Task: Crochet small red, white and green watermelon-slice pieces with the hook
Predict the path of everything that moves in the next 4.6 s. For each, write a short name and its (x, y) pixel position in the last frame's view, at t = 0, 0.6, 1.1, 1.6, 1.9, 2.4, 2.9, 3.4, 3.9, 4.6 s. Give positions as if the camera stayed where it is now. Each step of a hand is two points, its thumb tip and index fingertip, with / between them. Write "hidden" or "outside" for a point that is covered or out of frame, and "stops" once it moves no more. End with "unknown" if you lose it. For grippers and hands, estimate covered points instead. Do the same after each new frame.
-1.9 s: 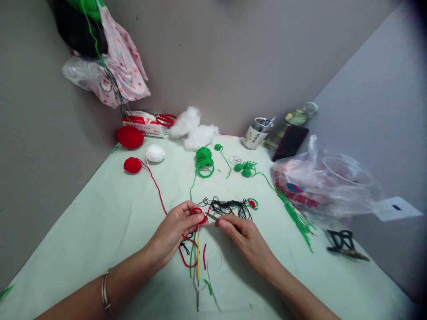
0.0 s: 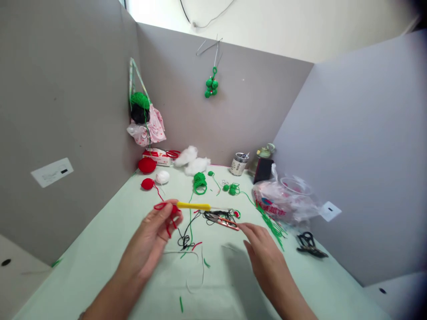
small red crochet piece: (175, 210) (216, 248) (222, 250) (224, 250) (225, 251) (247, 260) (255, 314) (243, 313) (237, 265) hidden
yellow-handled crochet hook: (193, 206) (245, 255) (246, 251) (244, 252) (250, 257) (268, 262) (280, 294) (268, 297) (261, 264) (256, 274)
white yarn strand: (193, 267) (193, 267) (193, 267) (193, 267) (193, 267) (193, 267) (193, 267) (168, 237) (186, 231) (182, 232)
red yarn strand: (161, 196) (164, 216) (169, 217) (170, 214) (169, 214) (188, 223) (145, 283) (126, 259) (131, 246) (132, 245)
left hand: (175, 203)/(174, 202) (225, 247)/(216, 228) (225, 246)/(221, 231) (227, 248)/(222, 232) (226, 249)/(220, 228) (143, 175)/(147, 180) (144, 232)/(137, 235) (200, 251)/(203, 259) (220, 242)/(215, 240) (226, 252)/(231, 263)
right hand: (245, 237)/(233, 225) (223, 247)/(220, 244) (224, 245)/(225, 244) (225, 249)/(229, 251) (226, 248)/(230, 249) (252, 255)/(253, 261) (263, 319)/(265, 318) (244, 316)/(249, 317) (236, 257)/(232, 258) (233, 252)/(228, 255)

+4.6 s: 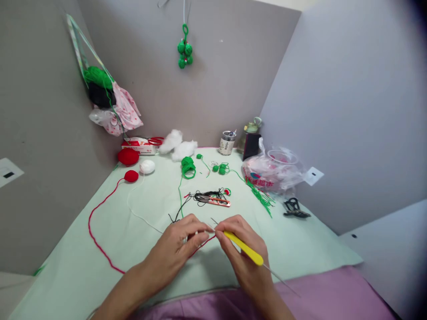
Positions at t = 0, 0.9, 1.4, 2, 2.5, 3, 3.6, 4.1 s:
yellow-handled crochet hook: (243, 247) (238, 257) (242, 268) (243, 243) (254, 234) (251, 249) (251, 244) (255, 233)
white yarn strand: (150, 225) (157, 226) (160, 228) (163, 226) (164, 224) (166, 222) (166, 208) (168, 210)
red yarn strand: (99, 247) (103, 250) (106, 249) (107, 247) (109, 247) (112, 246) stops
left hand: (210, 234)/(217, 242) (215, 231)/(211, 210) (216, 234)/(215, 215) (219, 236)/(216, 212) (212, 231)/(214, 216) (220, 234)/(212, 210) (218, 232)/(215, 216) (219, 235)/(220, 220)
right hand: (218, 232)/(213, 235) (214, 239)/(213, 244) (219, 245)/(215, 242) (227, 239)/(220, 234) (246, 229)/(234, 235) (226, 242)/(215, 237) (228, 237)/(219, 238) (240, 231)/(232, 236)

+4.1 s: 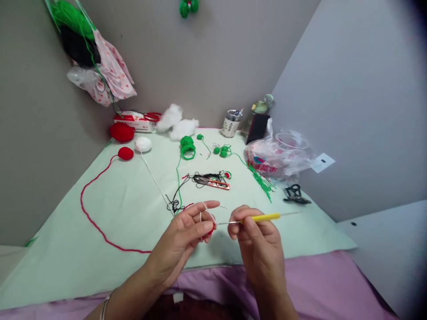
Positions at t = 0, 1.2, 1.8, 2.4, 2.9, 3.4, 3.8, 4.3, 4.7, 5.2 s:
small red crochet piece: (211, 229) (215, 223) (211, 224) (212, 226) (222, 229) (218, 237) (223, 232) (219, 226) (222, 227) (224, 230)
yellow-handled crochet hook: (261, 218) (269, 256) (268, 272) (252, 280) (255, 213) (262, 224) (258, 217) (262, 224) (253, 221) (248, 220)
red yarn strand: (95, 226) (99, 224) (98, 226) (98, 225) (99, 225) (101, 223) (100, 222) (106, 217) stops
left hand: (219, 218)/(220, 202) (216, 222)/(215, 203) (214, 223)/(212, 201) (216, 225)/(213, 204) (224, 231)/(219, 203) (209, 215)/(217, 206) (202, 205)/(210, 198) (218, 218)/(222, 203) (223, 226)/(221, 203) (218, 221)/(228, 209)
right hand: (243, 215)/(233, 220) (235, 236)/(223, 235) (234, 240)/(221, 238) (222, 239)/(213, 231) (243, 214)/(235, 223) (237, 226)/(226, 232) (245, 219)/(234, 228) (241, 224)/(234, 227) (229, 221)/(222, 225) (226, 228)/(232, 228)

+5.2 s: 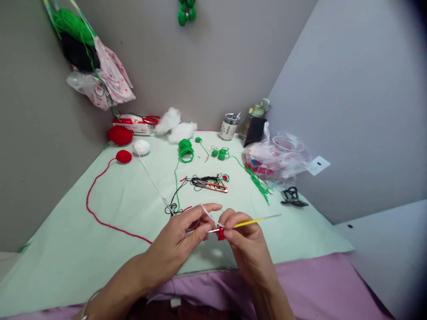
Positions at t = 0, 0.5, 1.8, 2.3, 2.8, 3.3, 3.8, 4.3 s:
small red crochet piece: (221, 234) (219, 238) (224, 222) (225, 220) (222, 221) (215, 224) (217, 234) (214, 236)
yellow-handled crochet hook: (245, 223) (244, 227) (257, 229) (261, 236) (258, 235) (244, 251) (263, 252) (263, 232)
white yarn strand: (157, 189) (158, 189) (161, 186) (163, 187) (165, 185) (162, 187) stops
red yarn strand: (99, 221) (100, 222) (91, 216) (94, 216) (95, 216) (95, 221) (97, 222) (101, 221)
left hand: (215, 225)/(225, 212) (208, 219)/(214, 200) (212, 197)/(211, 191) (213, 198)/(212, 194) (215, 219)/(213, 203) (212, 211)/(203, 191) (221, 230)/(216, 201) (219, 234)/(217, 203)
right hand: (222, 231)/(228, 232) (219, 234)/(224, 234) (226, 218)/(227, 220) (227, 217)/(230, 222) (225, 218)/(229, 222) (222, 231)/(213, 223) (235, 238)/(222, 232) (245, 225)/(232, 229)

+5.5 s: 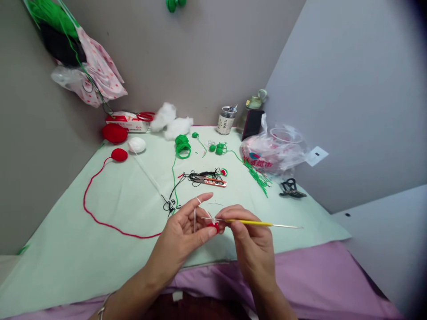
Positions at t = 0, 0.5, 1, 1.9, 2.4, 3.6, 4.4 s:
yellow-handled crochet hook: (253, 223) (252, 213) (265, 235) (263, 245) (253, 269) (255, 224) (263, 244)
left hand: (219, 225)/(212, 193) (215, 221)/(209, 190) (212, 219)/(207, 194) (203, 219)/(214, 207) (213, 220)/(208, 199) (213, 217)/(212, 201) (212, 220)/(211, 204)
right hand: (230, 219)/(220, 219) (237, 210)/(229, 216) (238, 227)/(225, 229) (232, 232)/(217, 231) (223, 234)/(211, 230) (231, 218)/(220, 219) (234, 235)/(220, 231)

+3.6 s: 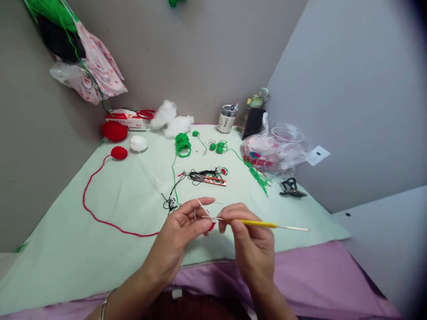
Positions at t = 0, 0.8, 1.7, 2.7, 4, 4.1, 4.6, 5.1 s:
yellow-handled crochet hook: (257, 224) (265, 244) (266, 227) (252, 212) (260, 259) (254, 265) (264, 224) (249, 268)
left hand: (215, 216)/(213, 200) (213, 219)/(212, 203) (213, 215)/(213, 199) (214, 218)/(215, 201) (217, 220)/(214, 203) (218, 221)/(214, 204) (211, 233)/(219, 204) (216, 224)/(212, 201)
right hand: (233, 217)/(221, 218) (235, 234)/(222, 230) (241, 221)/(227, 220) (240, 210)/(227, 214) (227, 239)/(214, 231) (224, 239)/(211, 232) (244, 224)/(229, 228) (221, 243)/(209, 228)

